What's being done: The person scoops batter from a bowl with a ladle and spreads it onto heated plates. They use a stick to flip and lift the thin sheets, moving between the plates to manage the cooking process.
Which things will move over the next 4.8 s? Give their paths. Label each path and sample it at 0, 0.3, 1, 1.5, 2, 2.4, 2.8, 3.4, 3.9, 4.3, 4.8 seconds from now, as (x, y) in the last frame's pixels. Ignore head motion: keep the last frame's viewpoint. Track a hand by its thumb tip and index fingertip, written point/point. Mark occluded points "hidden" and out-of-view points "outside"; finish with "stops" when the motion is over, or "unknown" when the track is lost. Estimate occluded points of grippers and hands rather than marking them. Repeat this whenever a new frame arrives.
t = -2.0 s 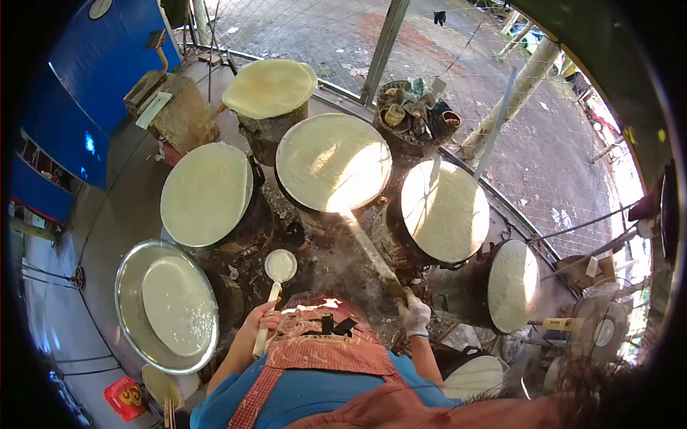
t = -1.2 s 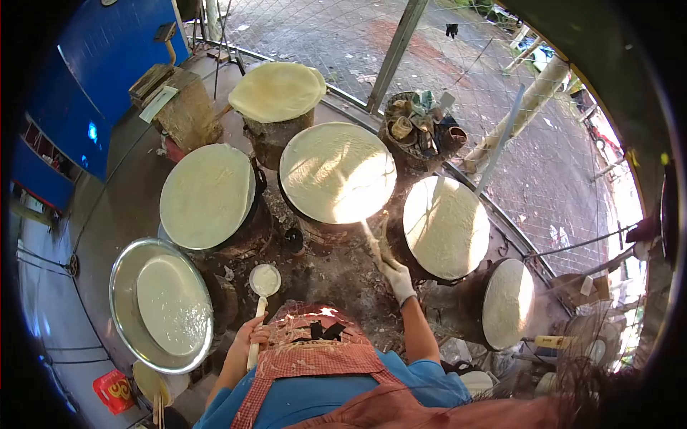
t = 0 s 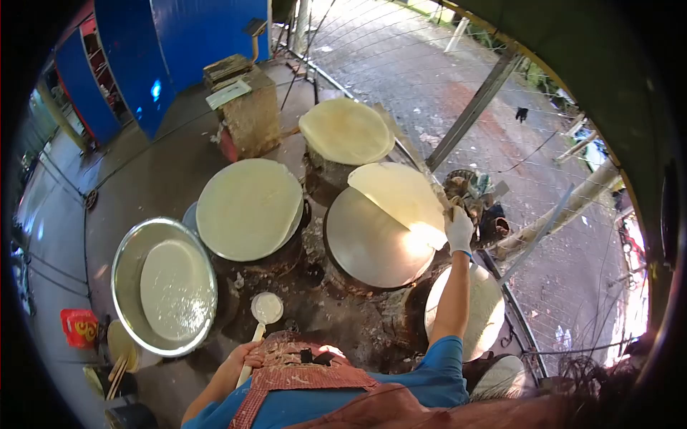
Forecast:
metal ladle with pale handle: (261, 328) (244, 308) (249, 297) (248, 293) (245, 311) (243, 298) (239, 286) (277, 338) (154, 333) (170, 329) (89, 297)
long flat wooden stick: (415, 159) (421, 124) (407, 71) (381, 70) (384, 139) (414, 130) (395, 202) (354, 327) (203, 300) (176, 316) (139, 289)
thin round pale sheet: (399, 198) (409, 177) (416, 136) (387, 121) (346, 118) (347, 131) stops
left hand: (258, 339)/(257, 346) (241, 320)/(243, 317) (248, 315)/(254, 308) (249, 312)/(252, 305) (246, 323)/(248, 316) (224, 300)/(227, 291) (223, 294)/(233, 291) (263, 349)/(275, 351) (162, 359)/(162, 343) (175, 335)/(178, 337) (92, 307)/(96, 300)
right hand: (447, 213)/(452, 210) (458, 180)/(463, 177) (459, 115)/(464, 110) (398, 75)/(401, 75) (387, 128)/(384, 131) (393, 145)/(396, 153) (388, 247)/(386, 248) (366, 376)/(369, 373) (238, 330)/(249, 321) (195, 332)/(207, 326) (170, 322)/(178, 312)

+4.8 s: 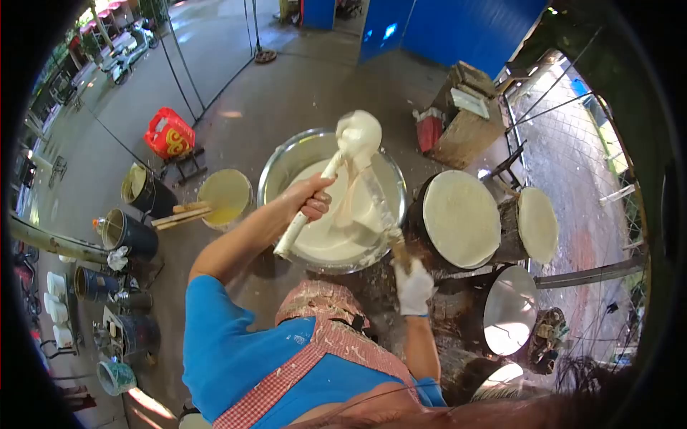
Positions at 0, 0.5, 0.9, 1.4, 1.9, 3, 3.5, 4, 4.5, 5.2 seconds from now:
metal ladle with pale handle: (334, 166) (340, 186) (439, 270) (533, 315) (542, 296) (488, 287) (483, 289) (449, 298) (435, 303) (411, 291)
long flat wooden stick: (382, 209) (380, 244) (442, 313) (524, 364) (520, 331) (527, 333) (521, 321) (506, 316) (503, 324) (493, 368)
left hand: (331, 179)/(337, 176) (333, 193)/(332, 194) (431, 273)/(434, 281) (525, 326)/(526, 317) (526, 300)/(541, 293) (471, 296)/(481, 281) (468, 305)/(472, 290) (437, 320)/(437, 304) (425, 326)/(424, 313) (397, 308)/(401, 295)
right hand: (395, 263)/(408, 261) (386, 284)/(392, 285) (431, 355)/(434, 354) (493, 393)/(493, 394) (504, 352)/(502, 353) (515, 351)/(514, 349) (515, 343)/(514, 340) (514, 343)/(510, 341) (508, 356)/(506, 355) (476, 383)/(469, 380)

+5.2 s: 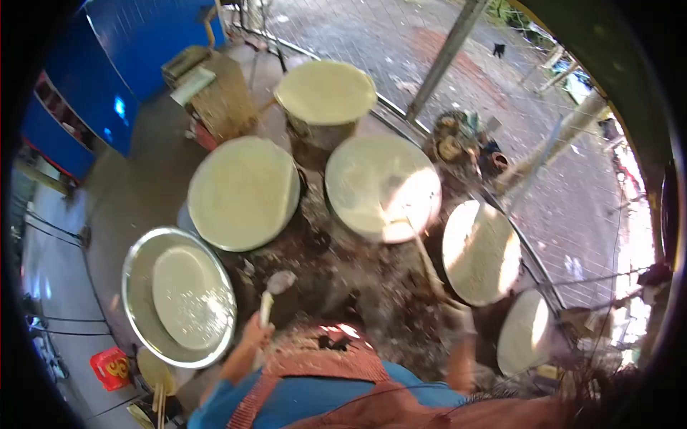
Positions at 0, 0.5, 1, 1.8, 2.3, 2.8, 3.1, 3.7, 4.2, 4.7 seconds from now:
metal ladle with pale handle: (267, 301) (242, 311) (257, 300) (291, 291) (259, 281) (277, 255) (324, 208) (324, 258) (268, 323) (229, 355)
long flat wooden stick: (426, 257) (392, 261) (376, 236) (448, 179) (399, 222) (422, 223) (418, 226) (371, 247) (297, 250) (235, 264)
left hand: (272, 328)/(266, 312) (245, 340)/(242, 325) (259, 327)/(257, 316) (297, 320)/(291, 312) (255, 302)/(256, 307) (270, 273)/(263, 286) (327, 226)/(320, 224) (321, 268)/(328, 267) (271, 328)/(277, 325) (232, 367)/(234, 370)
right hand: (424, 291)/(417, 293) (381, 299)/(387, 298) (378, 267)/(381, 267) (444, 215)/(437, 217) (393, 254)/(391, 249) (429, 245)/(432, 228) (428, 258)/(432, 256) (383, 302)/(390, 294) (333, 276)/(339, 266) (268, 238)/(260, 229)

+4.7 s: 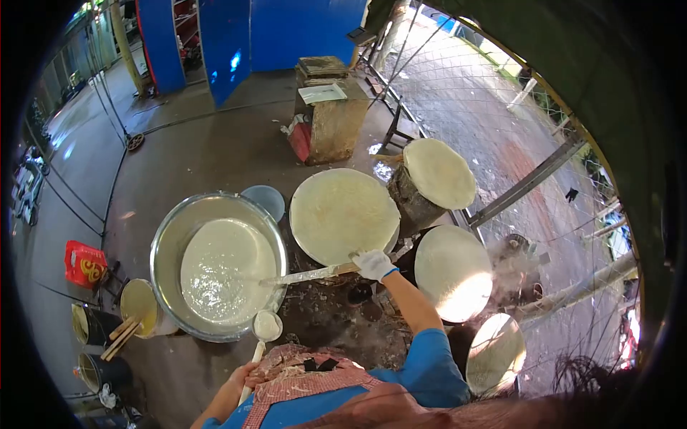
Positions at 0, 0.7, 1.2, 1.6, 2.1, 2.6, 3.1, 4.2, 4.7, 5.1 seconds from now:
metal ladle with pale handle: (260, 349) (301, 326) (309, 309) (301, 304) (217, 308) (207, 310) (60, 197) (346, 205) (346, 187) (290, 224)
long flat wooden stick: (313, 275) (423, 116) (468, 151) (493, 172) (274, 258) (247, 307) (177, 165) (410, 250) (380, 223) (369, 209)
thin round pale sheet: (343, 217) (376, 152) (438, 174) stops
left hand: (255, 361)/(257, 364) (299, 343)/(304, 341) (309, 298)/(317, 294) (292, 325)/(305, 324) (222, 319)/(226, 322) (210, 308)/(212, 310) (75, 240)/(73, 210) (348, 223)/(347, 221) (334, 209)/(339, 188) (283, 242)/(282, 218)
right hand: (358, 269)/(355, 258) (422, 132)/(424, 132) (471, 199)/(468, 202) (477, 190)/(483, 201) (305, 257)/(310, 251) (275, 324)/(288, 316) (235, 237)/(242, 219) (420, 305)/(425, 299) (381, 256)/(383, 254) (373, 230)/(376, 231)

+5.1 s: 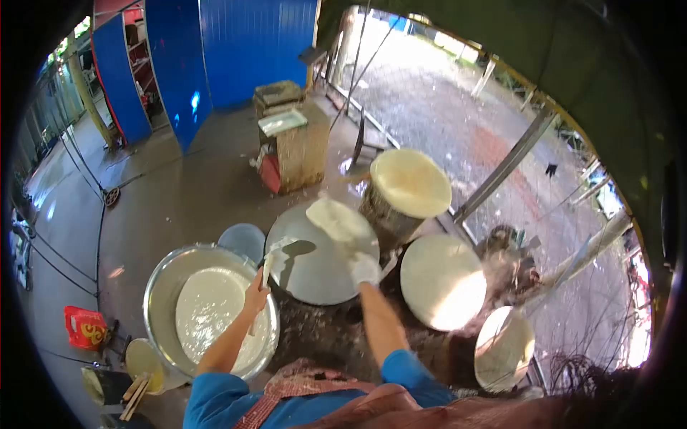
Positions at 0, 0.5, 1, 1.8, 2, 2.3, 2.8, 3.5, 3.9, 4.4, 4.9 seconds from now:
metal ladle with pale handle: (268, 268) (251, 293) (243, 317) (244, 356) (242, 365) (245, 372) (223, 375) (209, 384) (232, 374) (262, 369) (245, 365)
long flat wooden stick: (343, 238) (355, 257) (327, 251) (326, 258) (317, 239) (338, 262) (385, 301) (294, 309) (313, 310) (373, 281) (351, 283)
left hand: (265, 287)/(260, 264) (249, 324)/(241, 301) (254, 347)/(240, 329) (260, 372)/(254, 373) (258, 379)/(253, 380) (261, 386)/(253, 385) (234, 391)/(228, 386) (211, 404)/(214, 389) (232, 396)/(236, 385) (265, 388)/(259, 394) (245, 380)/(240, 388)
right hand: (352, 259)/(355, 259) (354, 282)/(353, 282) (354, 277)/(351, 278) (368, 264)/(362, 264) (353, 242)/(347, 241) (367, 263)/(362, 262) (417, 309)/(414, 307) (310, 341)/(317, 340) (333, 341)/(339, 339) (375, 310)/(377, 310) (359, 303)/(358, 299)

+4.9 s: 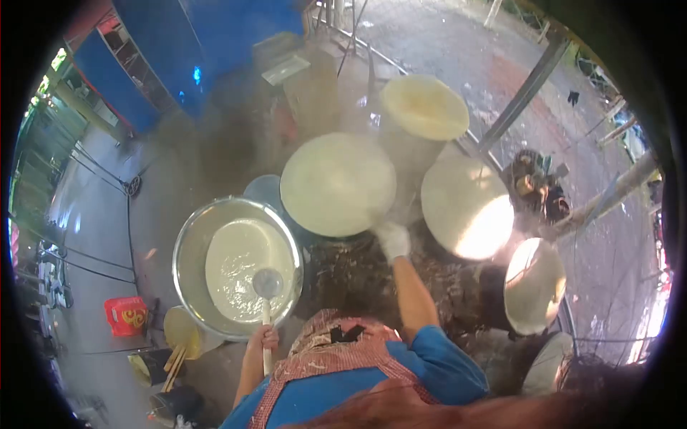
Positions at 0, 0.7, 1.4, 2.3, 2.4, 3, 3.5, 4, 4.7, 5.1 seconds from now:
metal ladle with pale handle: (266, 309) (257, 277) (300, 247) (434, 332) (439, 327) (396, 324) (335, 303) (343, 280) (356, 282) (353, 278)
long flat wooden stick: (367, 211) (369, 208) (365, 249) (497, 301) (496, 299) (557, 234) (506, 85) (498, 102) (485, 54) outside
thin round pale sheet: (535, 285) (535, 285) (535, 285) (535, 285) (527, 281) (557, 267) (500, 148) (432, 113) (434, 122) (413, 89)
left hand: (266, 325)/(262, 333) (256, 282)/(252, 294) (306, 255)/(300, 268) (423, 337)/(433, 341) (426, 334)/(438, 335) (389, 331)/(391, 337) (333, 315)/(333, 316) (336, 266)/(337, 271) (349, 282)/(354, 279) (352, 287)/(357, 280)
right hand: (377, 232)/(376, 227) (390, 231)/(393, 225) (378, 285)/(386, 281) (508, 339)/(515, 336) (512, 330)/(518, 325) (592, 270)/(593, 266) (523, 102)/(523, 96) (491, 104)/(488, 105) (487, 89)/(488, 91) (451, 23)/(453, 28)

